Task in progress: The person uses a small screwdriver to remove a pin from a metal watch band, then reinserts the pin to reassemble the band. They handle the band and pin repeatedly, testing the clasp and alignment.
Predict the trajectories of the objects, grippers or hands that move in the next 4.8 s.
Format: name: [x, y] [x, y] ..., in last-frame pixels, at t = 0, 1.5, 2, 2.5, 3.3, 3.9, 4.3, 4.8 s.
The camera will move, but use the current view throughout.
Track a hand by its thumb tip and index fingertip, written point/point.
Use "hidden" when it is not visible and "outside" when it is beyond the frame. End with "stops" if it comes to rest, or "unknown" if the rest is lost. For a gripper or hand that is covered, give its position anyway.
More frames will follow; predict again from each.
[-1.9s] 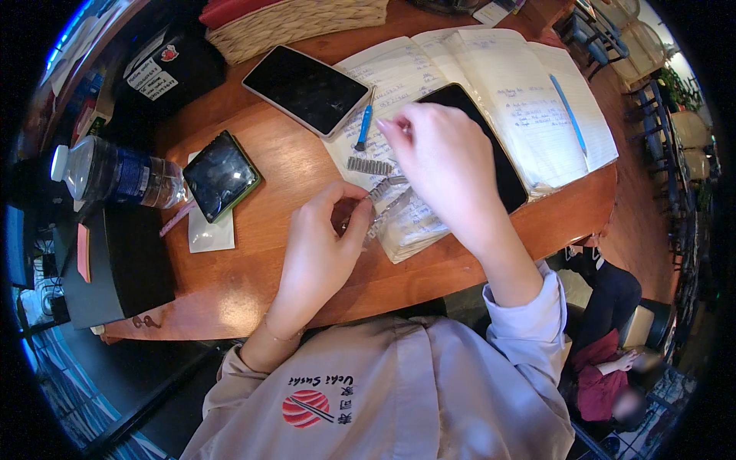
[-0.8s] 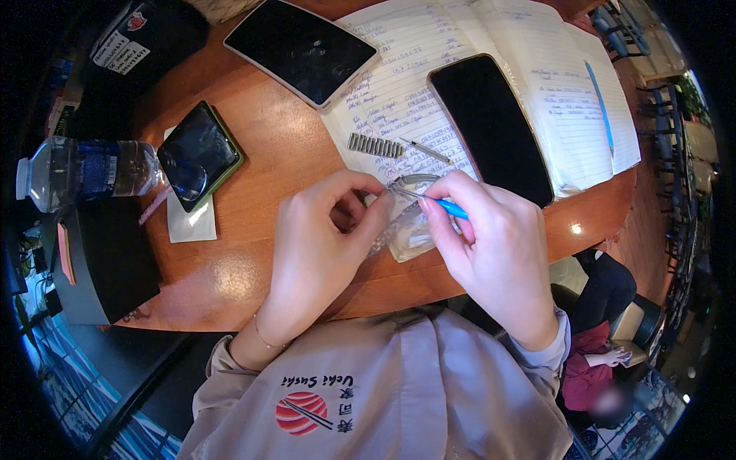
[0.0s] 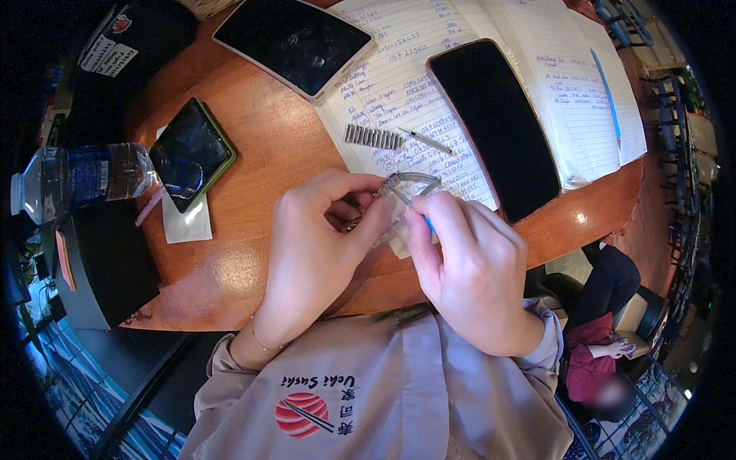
silver metal wristwatch: [391, 195] [401, 248] [405, 261] [408, 263] [410, 276] [411, 275] [416, 279] [414, 282]
small blue-handled screwdriver: [423, 217] [444, 291] [445, 307] [449, 308] [442, 308] [446, 307] [542, 328] [534, 311]
left hand: [383, 207]/[376, 191] [399, 242]/[402, 211] [399, 255]/[407, 219] [403, 255]/[410, 218] [408, 259]/[417, 237] [405, 250]/[415, 231] [413, 248]/[417, 241] [413, 254]/[415, 247]
right hand: [418, 220]/[428, 218] [427, 277]/[442, 271] [425, 297]/[447, 281] [433, 293]/[453, 282] [423, 296]/[441, 294] [431, 299]/[450, 294] [559, 348]/[567, 325] [552, 330]/[573, 293]

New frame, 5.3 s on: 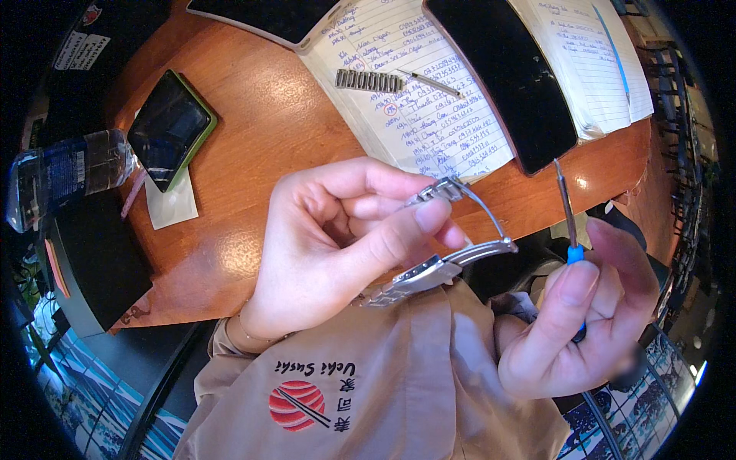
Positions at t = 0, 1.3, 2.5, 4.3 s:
silver metal wristwatch: [435, 244] [421, 241] [466, 241] [412, 225]
small blue-handled screwdriver: [574, 250] [572, 244] [504, 204] [523, 57]
left hand: [433, 202]/[432, 195] [408, 243]/[448, 202] [422, 250]/[453, 206] [413, 228]/[426, 189]
right hand: [588, 278]/[600, 217] [586, 263]/[599, 201] [454, 274]/[454, 197] [523, 75]/[497, 44]

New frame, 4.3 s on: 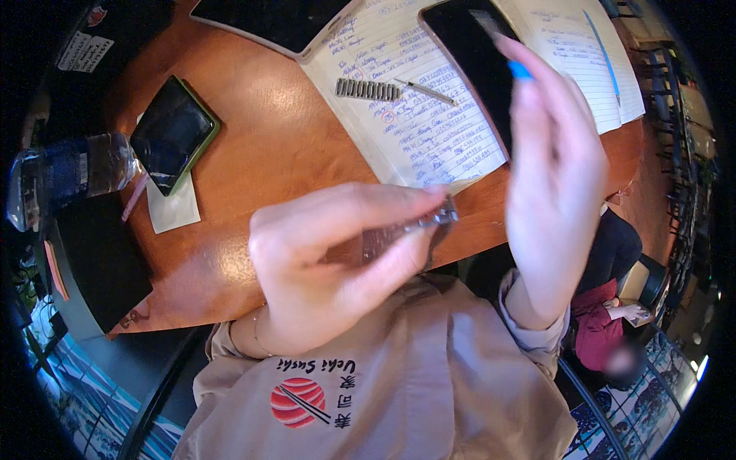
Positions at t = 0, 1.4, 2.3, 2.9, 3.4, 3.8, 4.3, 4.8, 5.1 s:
silver metal wristwatch: [409, 228] [440, 130] [415, 145] [414, 165] stops
small blue-handled screwdriver: [514, 64] [405, 70] stops
left hand: [411, 230]/[423, 193] [420, 124]/[422, 109] [390, 135]/[404, 121] [461, 371]/[441, 325] outside [419, 137]/[408, 119] [384, 126]/[355, 110] [392, 143]/[378, 115] [384, 136]/[379, 119]

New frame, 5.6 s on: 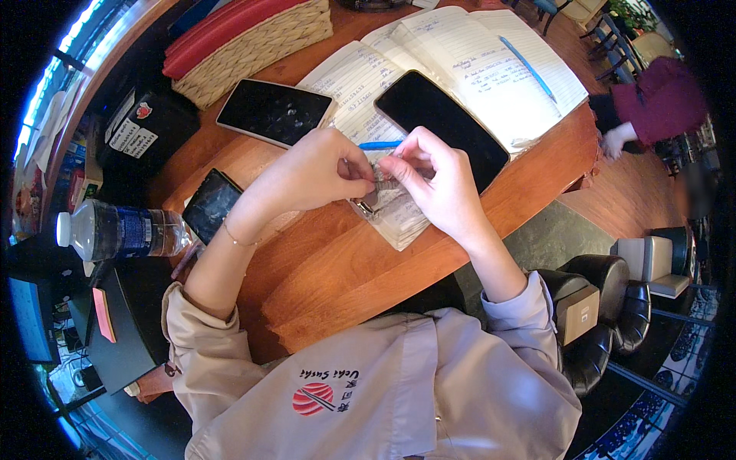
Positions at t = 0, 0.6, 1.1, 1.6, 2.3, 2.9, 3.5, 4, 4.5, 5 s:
left hand: [366, 191]/[364, 184] [368, 188]/[365, 182] [358, 176]/[354, 167] [373, 186]/[371, 178] [384, 147]/[378, 106] [411, 173]/[420, 131] [408, 168]/[423, 142] [406, 178]/[425, 153] [404, 176]/[424, 150] [409, 176]/[428, 139]
right hand: [382, 162]/[399, 160] [381, 163]/[388, 160] [381, 169]/[386, 165] [418, 155]/[417, 153] [409, 149]/[410, 145] [392, 167]/[385, 159] [392, 167]/[387, 162] [398, 175]/[382, 164] [393, 171]/[381, 163] [398, 170]/[393, 156]

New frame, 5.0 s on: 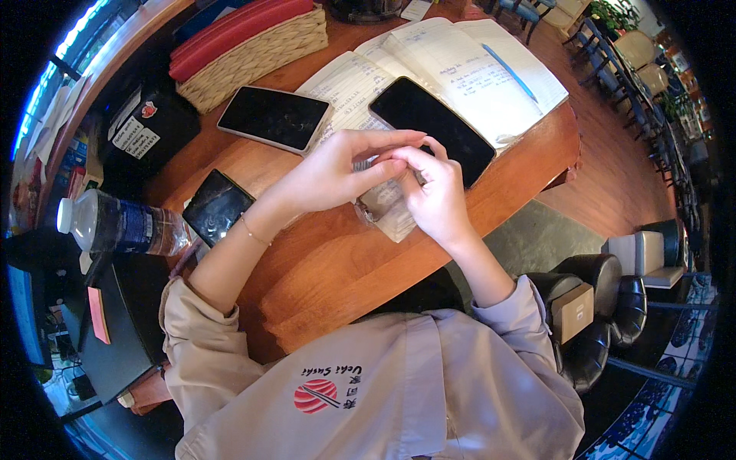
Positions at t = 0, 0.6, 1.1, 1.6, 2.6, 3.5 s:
silver metal wristwatch: [379, 204] [379, 204] [379, 204] [388, 206] [548, 15] outside
left hand: [405, 169]/[420, 136] [398, 178]/[420, 155] [398, 174]/[416, 149] [380, 193]/[370, 183] [527, 7]/outside [505, 4]/outside
right hand: [392, 167]/[387, 154] [395, 176]/[380, 164] [392, 168]/[385, 154] [431, 150]/[433, 153] [566, 21]/[529, 16] [547, 9]/outside

